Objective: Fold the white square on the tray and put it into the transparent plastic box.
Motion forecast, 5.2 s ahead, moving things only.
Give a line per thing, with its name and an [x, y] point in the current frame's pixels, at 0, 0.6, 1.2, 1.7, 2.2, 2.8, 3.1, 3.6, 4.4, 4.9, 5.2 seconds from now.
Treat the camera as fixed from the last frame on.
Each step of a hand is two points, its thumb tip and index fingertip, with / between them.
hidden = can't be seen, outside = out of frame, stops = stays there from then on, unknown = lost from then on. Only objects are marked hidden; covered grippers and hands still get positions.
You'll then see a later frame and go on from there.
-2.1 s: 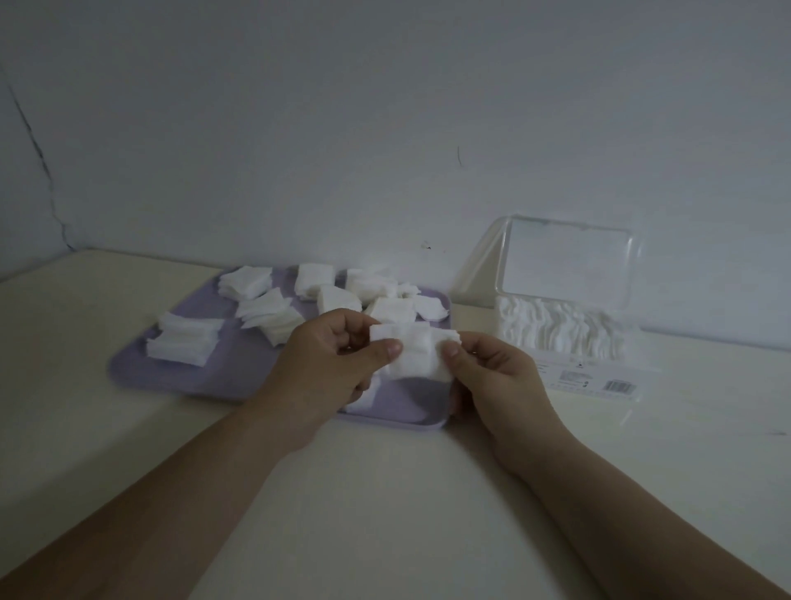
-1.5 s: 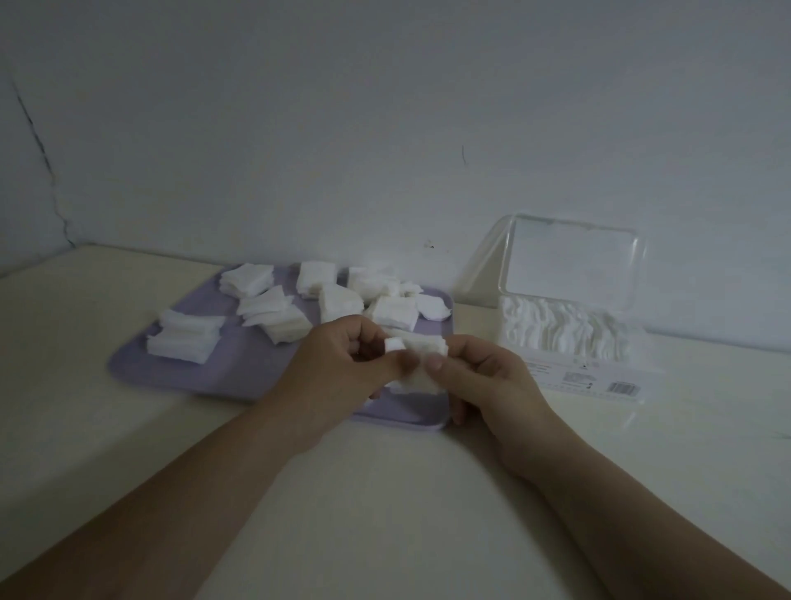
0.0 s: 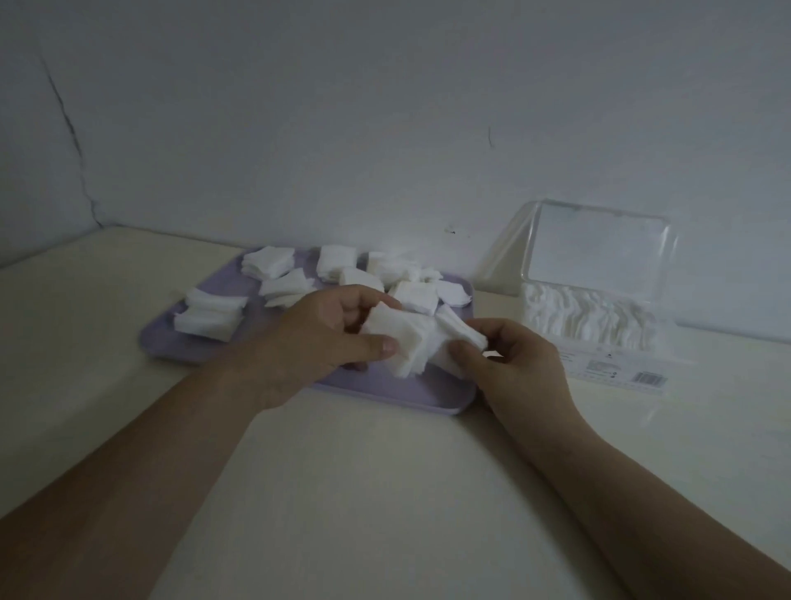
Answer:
stack of white cotton squares: [455, 340] [437, 350] [431, 353] [430, 355] [427, 356] [430, 356] [428, 350] [418, 360] [719, 286] [696, 294] [667, 301]
left hand: [388, 351]/[395, 316] [411, 359]/[406, 339] [414, 345]/[418, 328] [408, 342]/[410, 339] [403, 340]/[401, 341] [414, 348]/[413, 345] [418, 352]/[405, 327] [420, 356]/[413, 349] [640, 304]/[652, 294] [654, 334]/[639, 347] [665, 329]/[613, 346]
right hand: [460, 347]/[458, 335] [450, 357]/[441, 342] [441, 355]/[438, 324] [426, 369]/[434, 331] [437, 347]/[433, 330] [444, 357]/[438, 330] [422, 371]/[434, 336] [443, 366]/[424, 316] [739, 280]/[728, 300] [687, 299]/[732, 316] [666, 311]/[678, 318]

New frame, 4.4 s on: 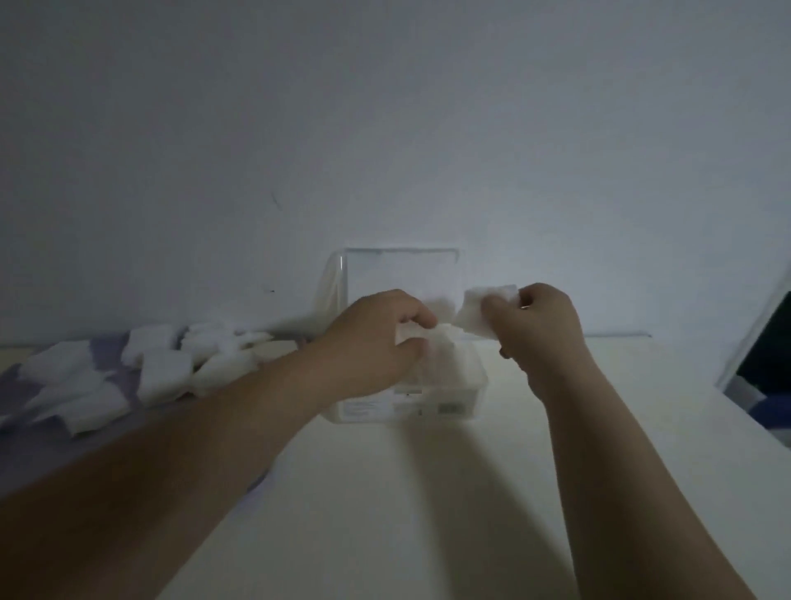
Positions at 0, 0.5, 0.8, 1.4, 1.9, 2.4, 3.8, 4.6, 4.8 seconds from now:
stack of white cotton squares: [484, 309] [471, 319] [461, 327] [446, 344] hidden hidden hidden hidden hidden
stack of white cotton squares: [164, 375] [164, 375] [164, 375] [164, 375] [164, 375] [164, 375] [172, 392] [184, 415] [179, 423]
small stack of white cotton squares: [65, 388] [65, 388] [65, 388] [65, 388] [65, 388] [65, 388] [102, 369] [92, 367] [92, 367]
left hand: [425, 338]/[435, 326] [450, 362]/[452, 374] [452, 357]/[422, 379] [434, 361]/[427, 368] [391, 384]/[385, 389] [368, 410]/[379, 378] [114, 378]/[115, 351] [114, 418]/[105, 403] [106, 419]/[90, 409]
right hand: [493, 302]/[497, 320] [468, 324]/[498, 335] [462, 336]/[472, 340] [461, 349]/[464, 346] [494, 333]/[478, 322] [402, 344]/[390, 342] [136, 428]/[166, 372] [177, 408]/[197, 389] [158, 432]/[183, 384]

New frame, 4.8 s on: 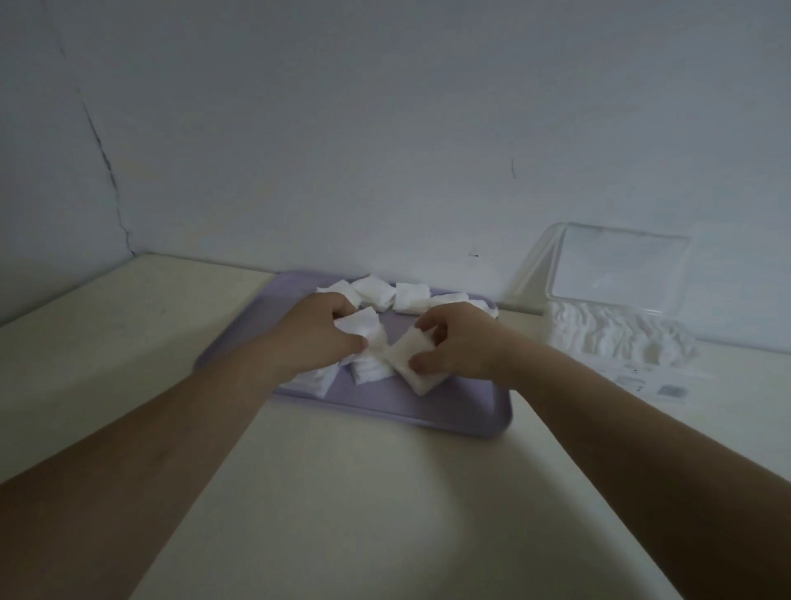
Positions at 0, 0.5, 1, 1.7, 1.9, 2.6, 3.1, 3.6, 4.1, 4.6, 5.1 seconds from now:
stack of white cotton squares: [415, 359] [469, 358] [461, 359] [452, 369] [455, 369] [441, 358] [454, 364] [461, 364] stops
white cotton square: [361, 328] [420, 336] [447, 382] hidden hidden hidden hidden hidden hidden hidden hidden
white cotton square: hidden hidden hidden hidden hidden hidden hidden hidden [387, 352] [393, 347] [438, 377]
left hand: [362, 343]/[352, 333] [418, 346]/[422, 329] [439, 380]/[447, 369] [450, 379]/[433, 349] [458, 393]/[455, 359] [448, 380]/[441, 351] [419, 369]/[441, 346] [376, 347]/[383, 348] [386, 353]/[375, 317] [388, 347]/[385, 342] [429, 381]/[435, 348]
right hand: [411, 363]/[417, 327] [458, 367]/[457, 341] [476, 376]/[472, 340] [460, 388]/[461, 353] [471, 379]/[461, 349] [473, 384]/[454, 346] [454, 379]/[456, 344] [458, 374]/[468, 348] [457, 375]/[466, 350] [460, 372]/[474, 345] [459, 371]/[469, 342]

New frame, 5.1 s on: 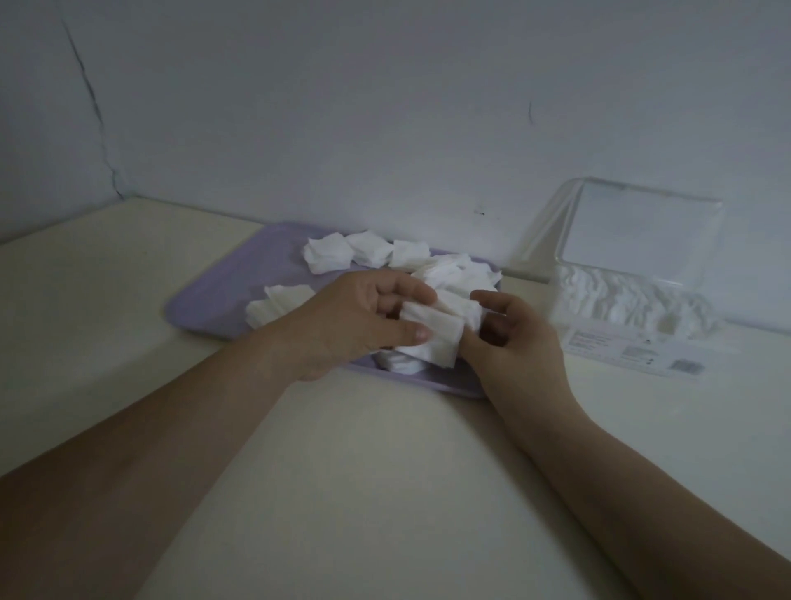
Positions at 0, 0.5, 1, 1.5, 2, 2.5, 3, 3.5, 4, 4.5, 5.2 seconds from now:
small stack of white cotton squares: [400, 361] [400, 361] [400, 361] [400, 361] [400, 361] [400, 361] [400, 361] [400, 361] [400, 361] [400, 361] [435, 331]
white cotton square: hidden hidden hidden [391, 331] [377, 284] [438, 328] [429, 324] [418, 317] [432, 329] hidden hidden
left hand: [419, 337]/[429, 303] [437, 317]/[421, 293] [398, 308]/[412, 277] [402, 352]/[376, 326] [371, 258]/[366, 261] [414, 308]/[418, 306] [413, 306]/[413, 306] [405, 302]/[403, 299] [424, 310]/[416, 309] [383, 294]/[386, 283] [434, 335]/[425, 320]
right hand: [453, 328]/[467, 298] [453, 325]/[461, 295] [456, 323]/[479, 290] [462, 332]/[479, 291] [461, 326]/[479, 290] [458, 327]/[482, 293] [455, 324]/[467, 298] [464, 313]/[480, 291] [452, 321]/[464, 294] [463, 324]/[483, 290] [451, 334]/[473, 293]

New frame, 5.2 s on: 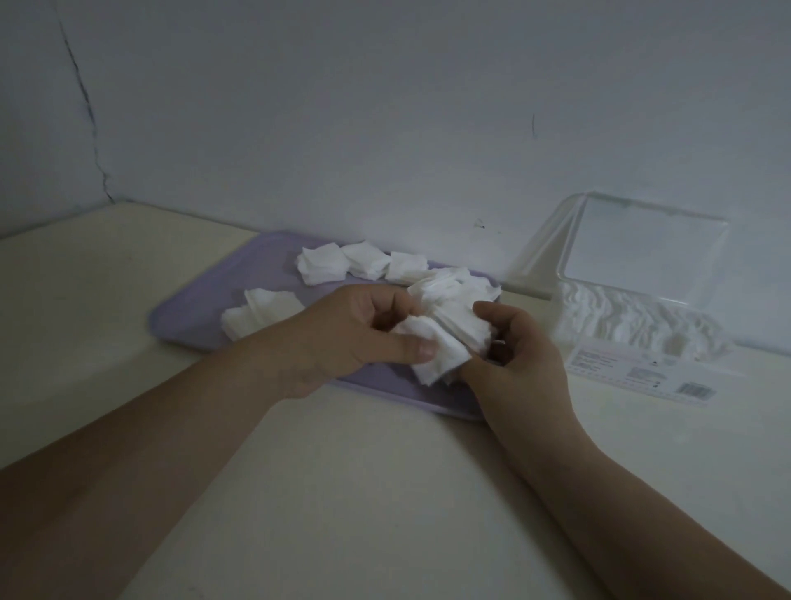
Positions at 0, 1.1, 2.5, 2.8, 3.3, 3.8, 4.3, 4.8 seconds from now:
stack of white cotton squares: [462, 328] [442, 345] [636, 306] [645, 320] [607, 313] hidden hidden hidden
stack of white cotton squares: [260, 314] [260, 314] [260, 314] [260, 314] [260, 314] [260, 314] [260, 314] [407, 328]
left hand: [431, 353]/[422, 336] [434, 372]/[438, 345] [585, 306]/[587, 303] [582, 308]/[580, 308] [585, 310]/[586, 313] [576, 304]/[579, 315] [453, 306]/[459, 296] [415, 334]/[421, 305]
right hand: [449, 352]/[473, 309] [456, 370]/[454, 309] [652, 305]/[671, 288] [654, 302]/[669, 292] [617, 326]/[628, 319] [600, 323]/[589, 327] [519, 289]/[512, 259] [457, 366]/[465, 314]

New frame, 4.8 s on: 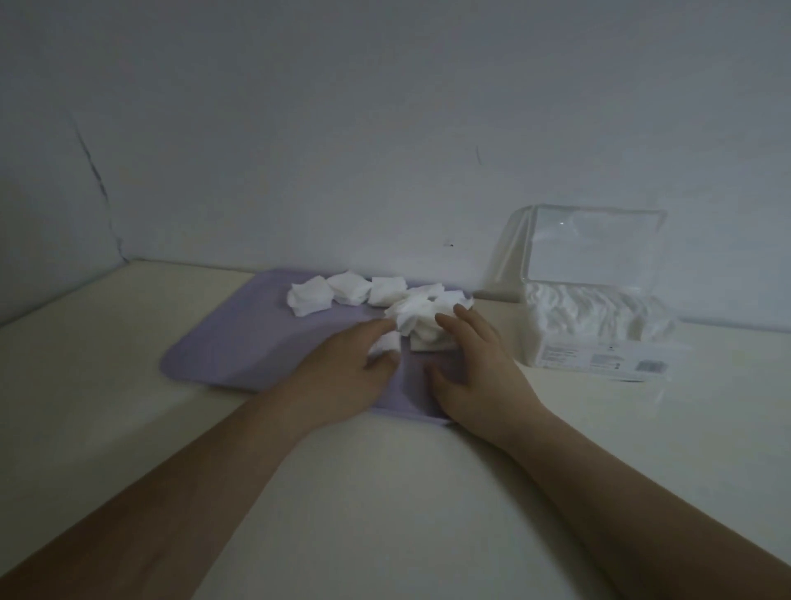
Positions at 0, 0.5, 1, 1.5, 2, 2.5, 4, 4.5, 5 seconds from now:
stack of white cotton squares: [384, 345] [393, 352] [410, 356] [422, 359] [428, 363] [438, 362] [416, 362] [414, 360] [424, 354]
white cotton square: hidden hidden hidden [374, 355] [368, 350] [403, 350] hidden hidden hidden
left hand: [391, 349]/[396, 323] [401, 356]/[381, 354] [385, 327]/[398, 318] [388, 363]/[372, 348] [371, 348]/[368, 343] [398, 346]/[395, 329] [413, 361]/[411, 339] [417, 357]/[402, 345] [355, 345]/[337, 328]
right hand: [431, 373]/[435, 326] [426, 370]/[413, 371] [429, 355]/[425, 341] [430, 363]/[415, 331] [433, 367]/[429, 332] [437, 355]/[433, 342] [436, 350]/[435, 336] [426, 368]/[421, 335] [423, 367]/[423, 331]

